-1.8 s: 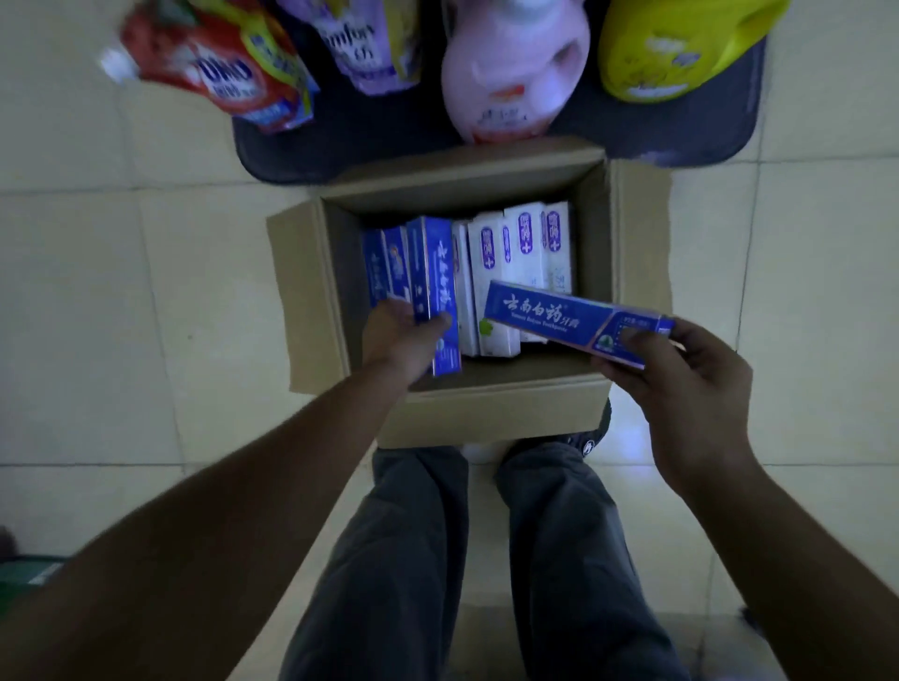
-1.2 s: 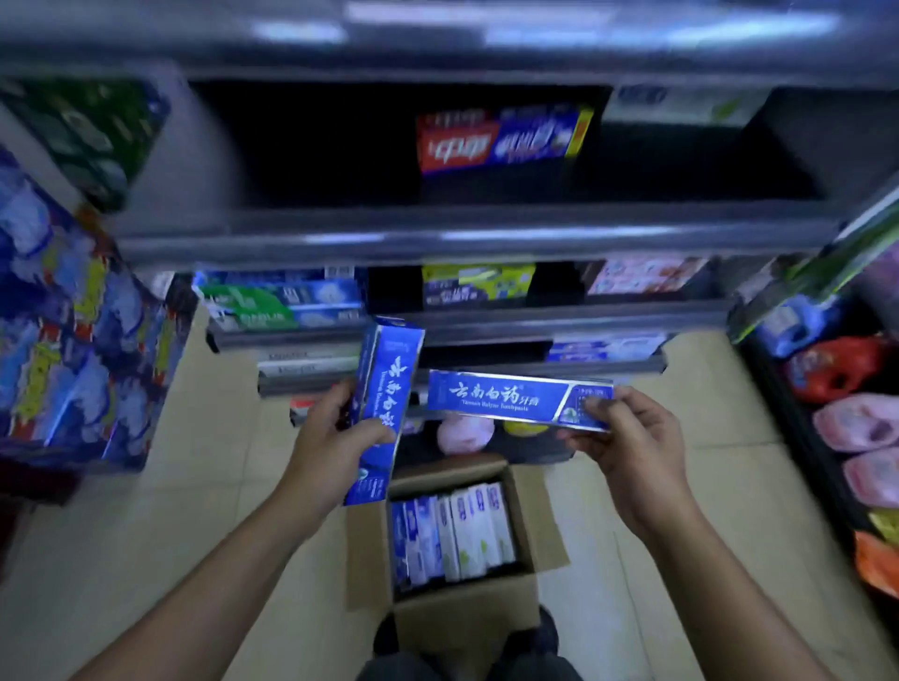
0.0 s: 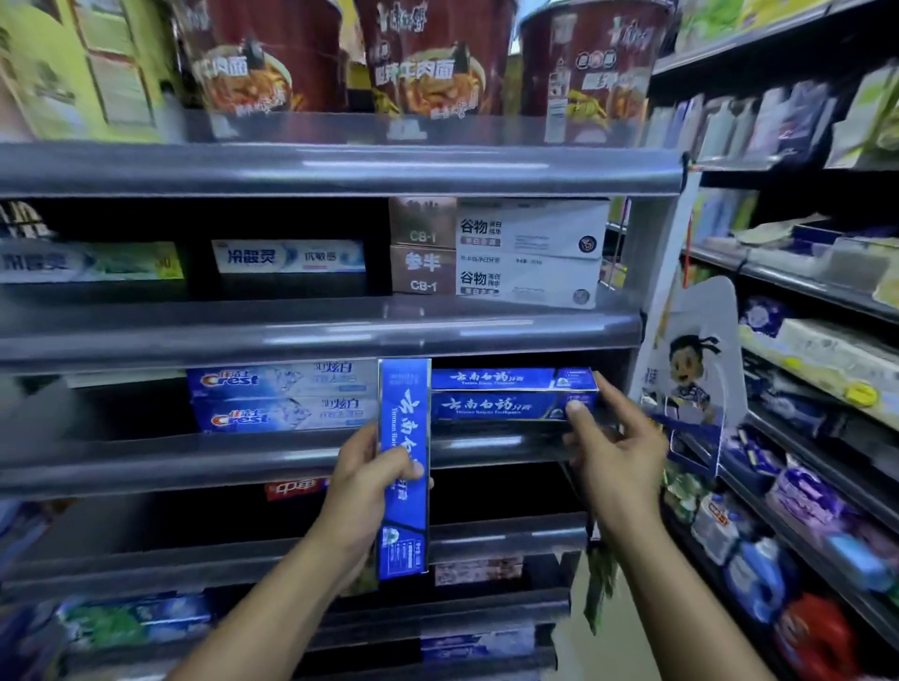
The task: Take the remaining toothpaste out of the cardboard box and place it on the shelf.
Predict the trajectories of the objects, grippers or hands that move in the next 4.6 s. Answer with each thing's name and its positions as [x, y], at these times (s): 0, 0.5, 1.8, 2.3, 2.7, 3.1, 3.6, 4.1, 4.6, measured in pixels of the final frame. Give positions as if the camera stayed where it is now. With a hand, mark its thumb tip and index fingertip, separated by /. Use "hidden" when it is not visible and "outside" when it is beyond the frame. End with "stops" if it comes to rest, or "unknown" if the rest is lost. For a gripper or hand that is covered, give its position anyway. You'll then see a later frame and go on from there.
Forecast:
blue Yunnan Baiyao toothpaste box: [513, 395] [515, 371] [498, 360] stops
blue Yunnan Baiyao toothpaste box: [405, 466] [453, 439] [467, 430] [518, 385] [518, 402] [516, 402] [503, 397] hidden hidden
left hand: [420, 474]/[425, 440] [450, 450]/[453, 418] [460, 441]/[433, 413] [442, 399]/[427, 368] [452, 402]/[436, 398] [455, 404]/[443, 381] [454, 394]/[434, 381] outside outside
right hand: [573, 400]/[596, 370] [560, 373]/[581, 355] [494, 505]/[507, 472] [546, 419]/[573, 375] [552, 401]/[567, 374] [544, 401]/[560, 368] [537, 390]/[561, 369] outside/[415, 676] outside

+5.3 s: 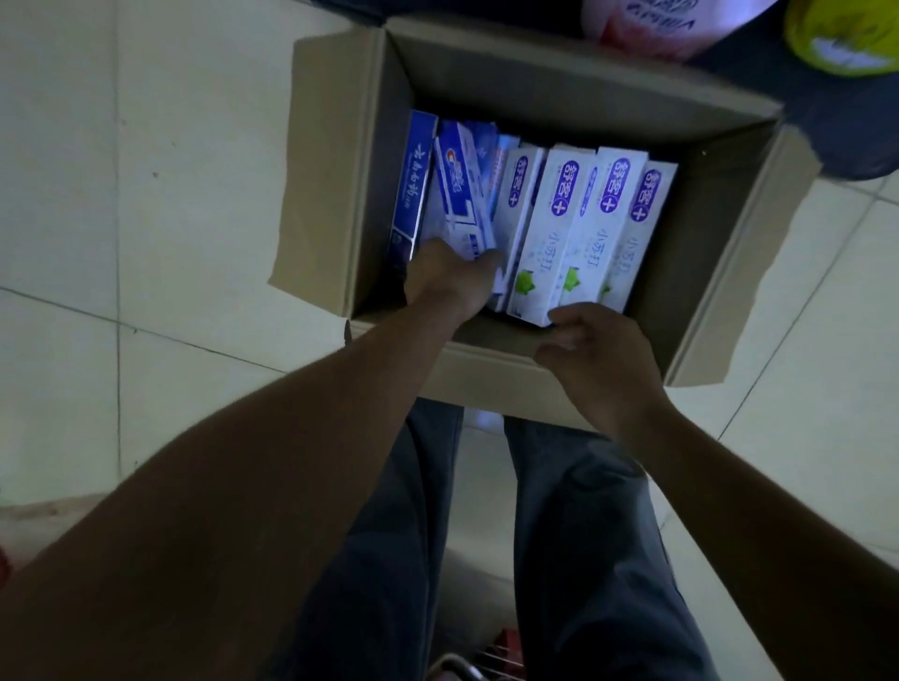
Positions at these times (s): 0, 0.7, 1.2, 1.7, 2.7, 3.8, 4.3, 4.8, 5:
blue Yunnan Baiyao toothpaste box: [413, 185] [415, 177] [420, 164] [409, 164] hidden hidden hidden hidden hidden
blue and white Crest toothpaste box: [464, 197] [567, 258] [593, 256] [626, 236] hidden hidden hidden hidden hidden
left hand: [494, 250]/[468, 264] [436, 235]/[436, 248] [450, 229]/[429, 239] [419, 198]/[408, 215] unknown
right hand: [536, 349]/[547, 313] [598, 300]/[611, 275] [624, 293]/[636, 264] [682, 274]/[702, 248] unknown

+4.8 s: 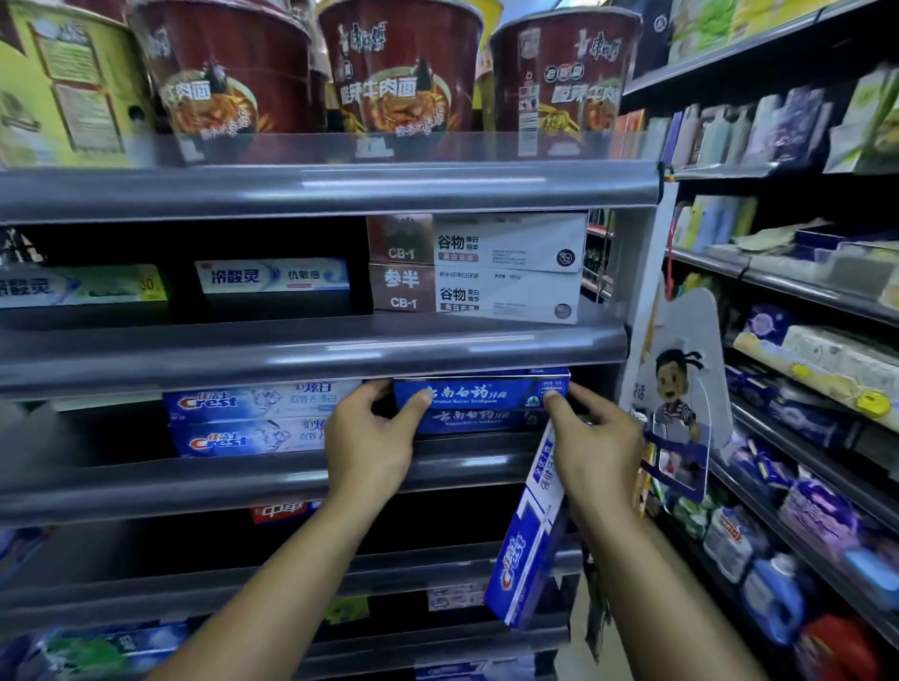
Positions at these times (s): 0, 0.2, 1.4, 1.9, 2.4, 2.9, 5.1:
blue and white Crest toothpaste box: [531, 527] [529, 508] [151, 577] outside outside [8, 583] hidden
left hand: [425, 387]/[403, 387] [430, 375]/[410, 412] [165, 620]/[153, 571] outside outside [40, 567]/[23, 558] outside
right hand: [552, 390]/[558, 382] [555, 368]/[557, 371] [346, 449]/[353, 474] [41, 496]/[64, 470] [44, 593]/[72, 556] [156, 560]/[178, 531] outside

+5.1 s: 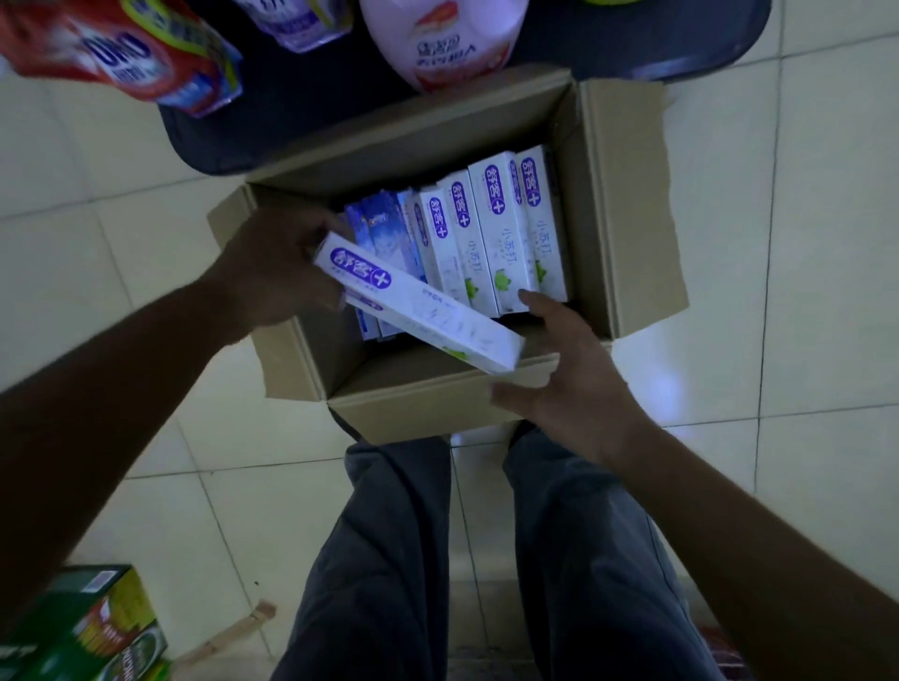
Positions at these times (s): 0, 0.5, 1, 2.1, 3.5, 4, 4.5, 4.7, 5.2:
white toothpaste box with purple logo: [441, 246] [420, 260] [397, 275] hidden hidden hidden hidden hidden hidden
right hand: [488, 390]/[512, 303] [581, 369]/[602, 345] [584, 375]/[619, 349] unknown

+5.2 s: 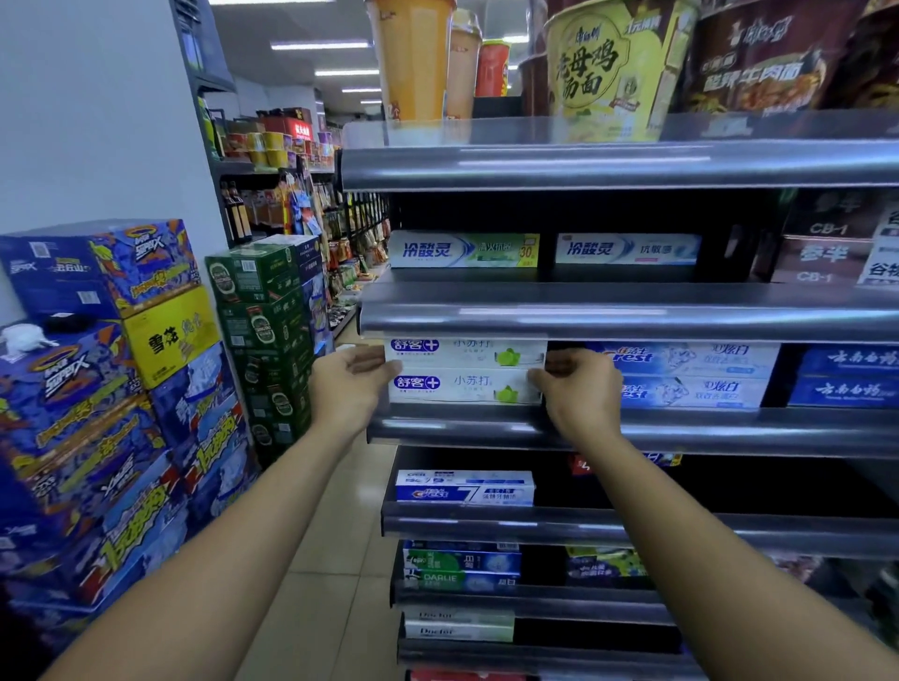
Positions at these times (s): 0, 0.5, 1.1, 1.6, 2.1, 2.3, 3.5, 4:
left hand: [403, 369]/[388, 353] [386, 348]/[373, 343] outside outside outside outside outside outside
right hand: [533, 370]/[542, 364] [537, 373]/[542, 383] outside outside outside outside outside outside

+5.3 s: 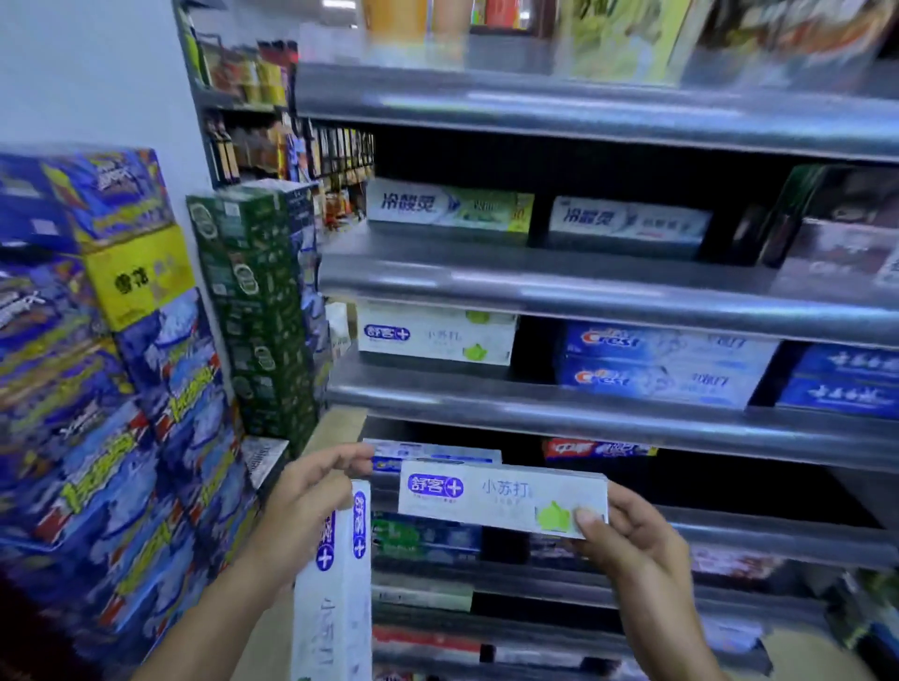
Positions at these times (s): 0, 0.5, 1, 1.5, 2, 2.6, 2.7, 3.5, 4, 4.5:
white toothpaste box with purple logo: [503, 500] [435, 411] [421, 347] [420, 359] [416, 372] [416, 372] [416, 372] [416, 372] [411, 352] [416, 352]
white toothpaste box with purple logo: [334, 597] [295, 537] [316, 481] [331, 468] [372, 402] [430, 341] [432, 331] [431, 321] stops
left hand: [344, 495]/[378, 455] [302, 428]/[350, 383] [324, 370]/[359, 331] [342, 373]/[365, 343] [300, 346]/[301, 349] [341, 329]/[342, 321] [348, 328]/[349, 313] [364, 315]/[348, 297] [368, 324]/[350, 313] [371, 321]/[347, 311]
right hand: [578, 519]/[578, 485] [521, 431]/[544, 390] [502, 355]/[523, 327] [498, 360]/[511, 334] [489, 412]/[485, 406] [505, 379]/[524, 356] [513, 364]/[529, 344] [510, 335]/[514, 326] [503, 332]/[516, 329] [503, 333]/[506, 338]

